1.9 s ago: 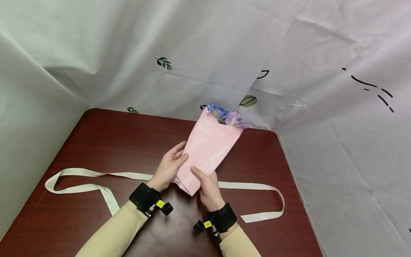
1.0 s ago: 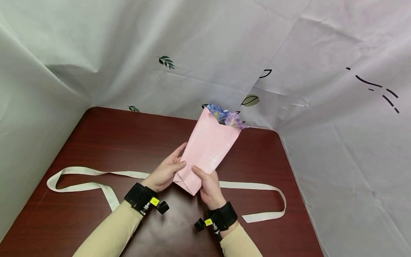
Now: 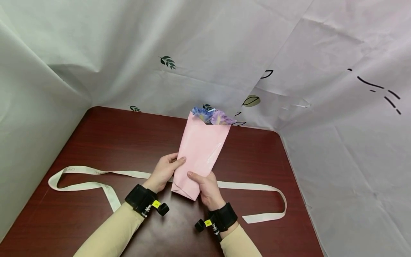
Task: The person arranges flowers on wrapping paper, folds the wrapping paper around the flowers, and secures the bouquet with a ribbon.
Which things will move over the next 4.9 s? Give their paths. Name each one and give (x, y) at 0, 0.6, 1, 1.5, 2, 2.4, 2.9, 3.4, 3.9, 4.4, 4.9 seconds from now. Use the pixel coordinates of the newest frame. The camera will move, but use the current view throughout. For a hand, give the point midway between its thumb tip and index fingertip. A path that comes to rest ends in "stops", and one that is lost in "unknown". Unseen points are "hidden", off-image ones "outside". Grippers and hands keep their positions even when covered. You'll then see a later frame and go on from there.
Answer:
flower bouquet in pink wrapping paper: (201, 151) (199, 155) (199, 156) (198, 160) (198, 163) (196, 163) stops
left hand: (186, 157) (183, 161) (184, 164) (183, 169) (181, 171) stops
right hand: (190, 170) (190, 173) (192, 176) (194, 177) (195, 179) (201, 175) (202, 177) (206, 177) (209, 177) stops

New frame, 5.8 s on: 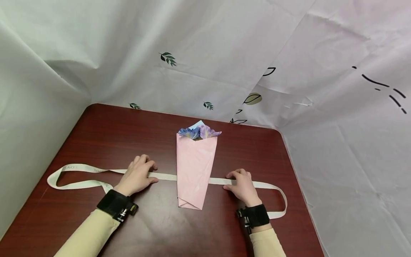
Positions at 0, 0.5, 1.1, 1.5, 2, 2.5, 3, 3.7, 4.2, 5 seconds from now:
long cream ribbon: (161, 176) (161, 176) (164, 172) (168, 172) (171, 173) (171, 172) (173, 176) (172, 173) (173, 162) (194, 161)
left hand: (156, 177) (148, 176) (150, 166) (145, 161) (140, 166) (135, 166) (135, 164) (137, 171) (179, 166) (200, 170)
right hand: (227, 184) (230, 187) (234, 182) (231, 181) (231, 180) (229, 178) (236, 180) (237, 177) (223, 166) (196, 163)

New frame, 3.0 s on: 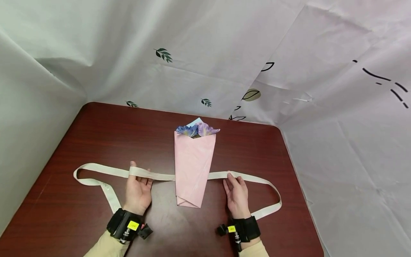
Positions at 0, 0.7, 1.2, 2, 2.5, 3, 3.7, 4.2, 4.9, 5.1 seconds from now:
long cream ribbon: (166, 177) (164, 175) (162, 163) (185, 162) (188, 162) (190, 162) (194, 162) (192, 165) (194, 169) (194, 169)
left hand: (132, 163) (133, 170) (176, 165) (198, 168) (196, 165) (194, 166) stops
right hand: (235, 178) (236, 175) (221, 164) (194, 162) (197, 158) (198, 156) (199, 159) (201, 163) stops

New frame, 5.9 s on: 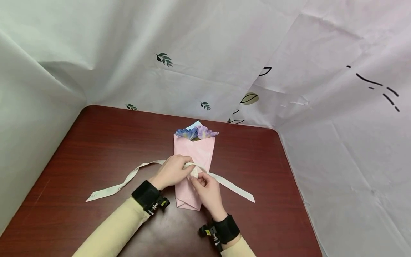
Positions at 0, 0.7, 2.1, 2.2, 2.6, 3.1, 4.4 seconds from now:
long cream ribbon: (196, 170) (198, 175) (192, 175) stops
left hand: (193, 169) (192, 172) (152, 162) (150, 163) (152, 166) (177, 174) (163, 174)
right hand: (192, 180) (214, 176) (251, 179) (253, 180) (249, 180) (208, 190) (231, 185)

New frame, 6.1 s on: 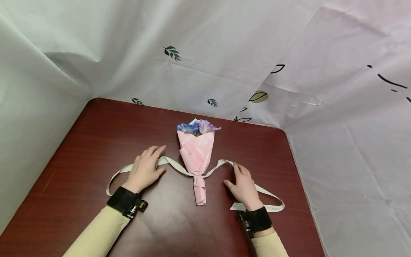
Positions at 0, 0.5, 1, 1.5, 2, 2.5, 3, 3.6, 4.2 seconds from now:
left hand: (165, 159) (161, 159) (175, 157) (183, 158) (190, 164) (189, 169) (189, 174) (189, 178) (191, 179)
right hand: (232, 173) (219, 171) (220, 175) (215, 181) (216, 177) (226, 180) (227, 159) (182, 148) (179, 158)

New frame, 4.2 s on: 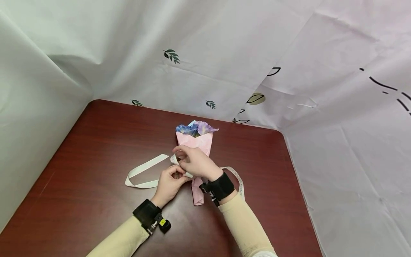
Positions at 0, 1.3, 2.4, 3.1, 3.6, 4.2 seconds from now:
long cream ribbon: (191, 175) (192, 171) (190, 169) (191, 165) (190, 164) (188, 167)
left hand: (190, 178) (188, 172) (181, 166) (171, 159) (135, 135) (165, 195)
right hand: (178, 157) (190, 175) (192, 167) (198, 165) stops

